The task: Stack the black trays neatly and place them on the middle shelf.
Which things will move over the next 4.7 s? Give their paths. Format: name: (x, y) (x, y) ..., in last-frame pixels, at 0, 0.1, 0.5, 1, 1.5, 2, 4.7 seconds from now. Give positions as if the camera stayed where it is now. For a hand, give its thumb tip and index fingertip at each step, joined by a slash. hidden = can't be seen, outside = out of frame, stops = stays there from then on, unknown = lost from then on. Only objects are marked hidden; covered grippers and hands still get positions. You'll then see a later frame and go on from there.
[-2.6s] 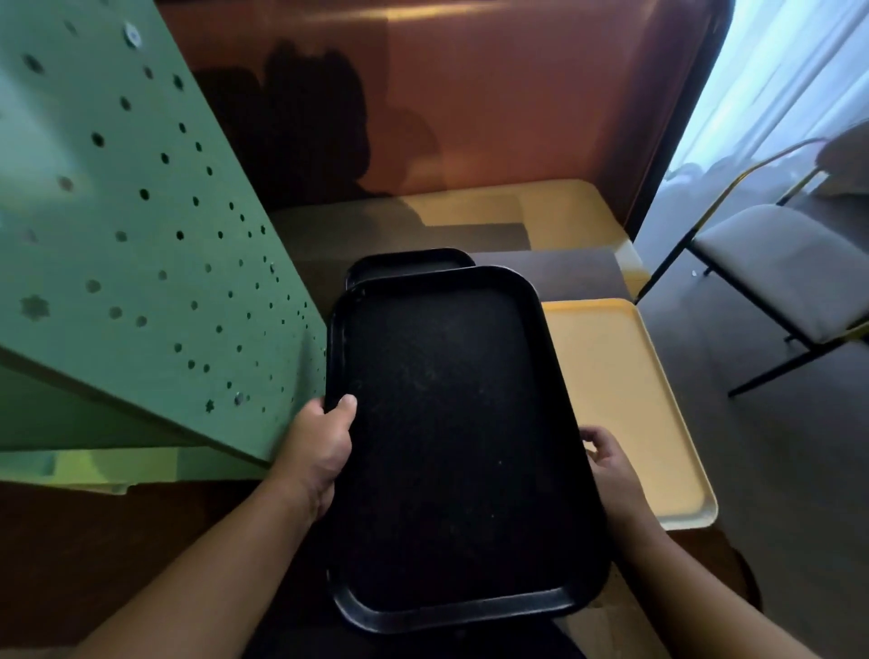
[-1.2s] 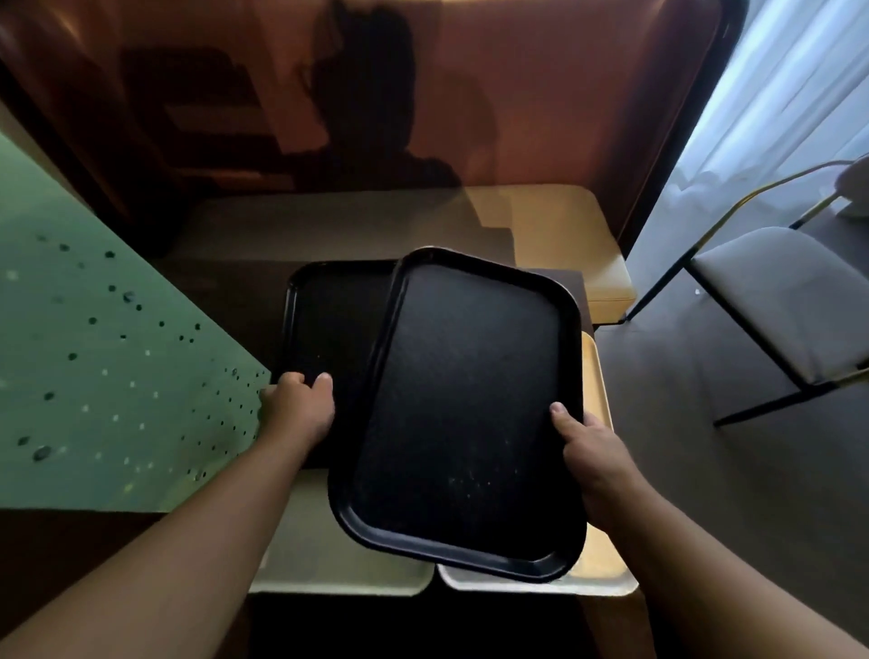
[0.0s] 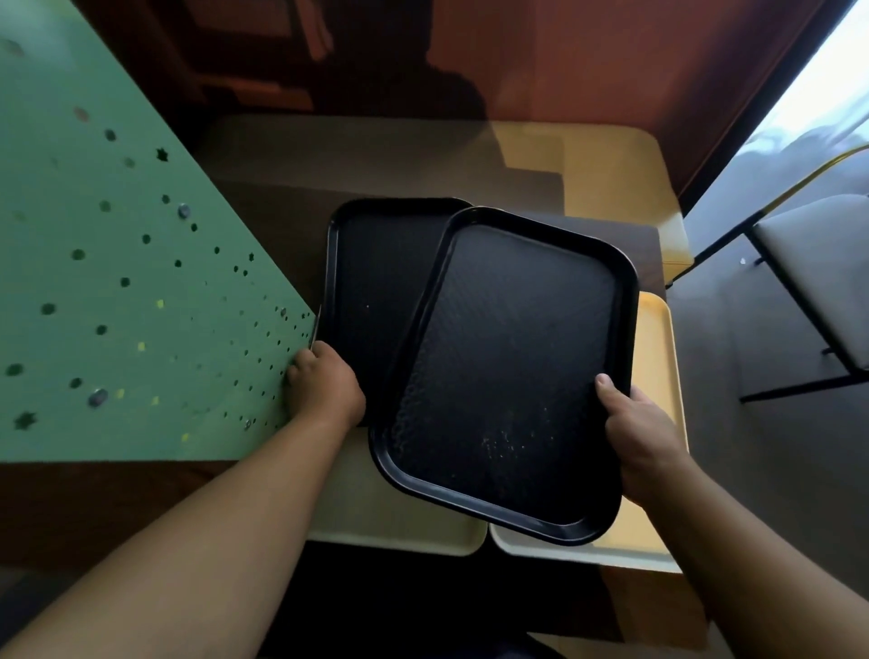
stack of black trays: (509, 370) (511, 372) (522, 383) (546, 358) (568, 328) (563, 352) hidden
black tray: (383, 299) (383, 301) (386, 305) (390, 281) (383, 265) (520, 499) hidden
left hand: (348, 387)/(318, 356) (344, 389)/(315, 355) (336, 389)/(322, 360) (330, 304)/(326, 284) (324, 334)/(327, 301) (364, 337)/(412, 336) unknown
right hand: (600, 380)/(588, 381) (602, 381)/(590, 382) (618, 391)/(605, 390) (657, 360)/(630, 360) (686, 325)/(658, 332) (692, 343)/(655, 332) unknown

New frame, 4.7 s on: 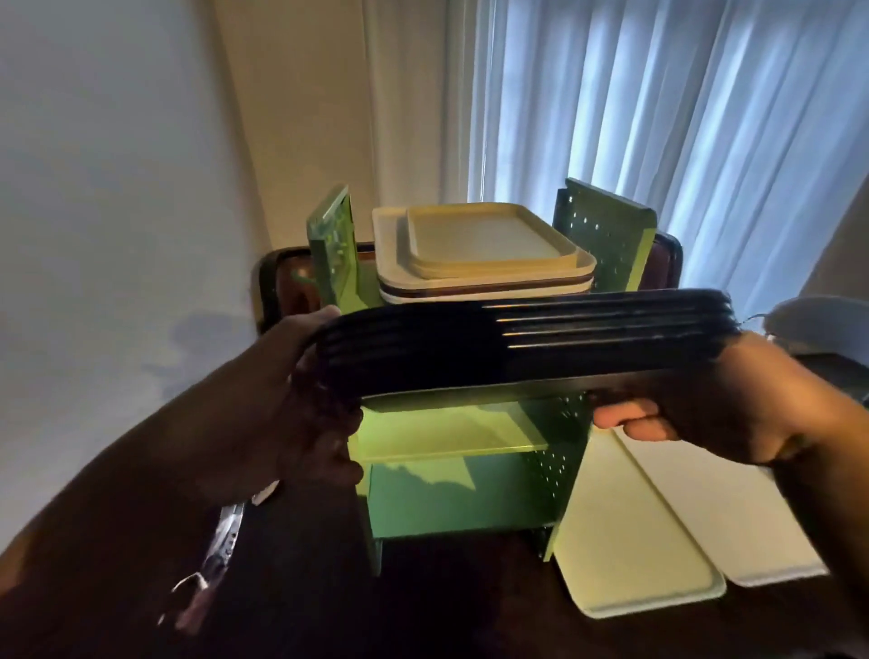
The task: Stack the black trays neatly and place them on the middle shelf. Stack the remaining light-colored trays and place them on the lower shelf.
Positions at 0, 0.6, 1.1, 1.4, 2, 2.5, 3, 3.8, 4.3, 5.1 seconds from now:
stack of black trays: (527, 326) (484, 416) (475, 411) (470, 400) (530, 445) stops
cream tray: (726, 505) (726, 505) (726, 505) (726, 505) (726, 505) (726, 505) (725, 483) (664, 473) (609, 499) (604, 503)
left hand: (342, 320)/(382, 345) (393, 428)/(375, 400) (455, 465)/(415, 408) (452, 447)/(417, 403) (617, 495)/(629, 472) (689, 532)/(666, 518) (726, 539)/(687, 523) (636, 506)/(611, 504) (599, 570)/(560, 554) (592, 586)/(554, 565)
right hand: (631, 338)/(600, 344) (606, 430)/(578, 423) (565, 444)/(542, 453) (564, 413)/(543, 453) (657, 455)/(623, 470) (768, 490)/(766, 494) (811, 512)/(811, 503) (741, 499)/(736, 509) (693, 528)/(676, 518) (689, 531)/(676, 523)

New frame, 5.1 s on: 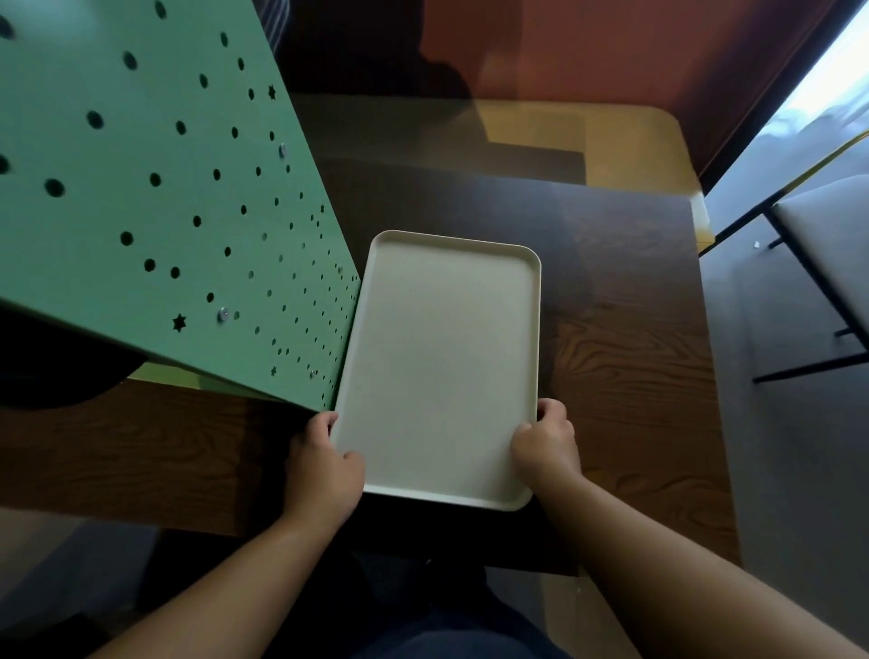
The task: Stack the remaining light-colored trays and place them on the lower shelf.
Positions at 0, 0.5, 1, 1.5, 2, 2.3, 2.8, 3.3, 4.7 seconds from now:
cream tray: (441, 364) (474, 356) (535, 392) (395, 502) outside hidden hidden outside (154, 361)
cream tray: hidden hidden (523, 421) (368, 585) outside hidden hidden outside hidden
left hand: (351, 460)/(333, 420) (349, 421)/(348, 377) (321, 402)/(336, 340) outside unknown
right hand: (530, 426)/(533, 406) (579, 391)/(569, 399) (704, 411)/(660, 385) (690, 515)/(581, 540) unknown

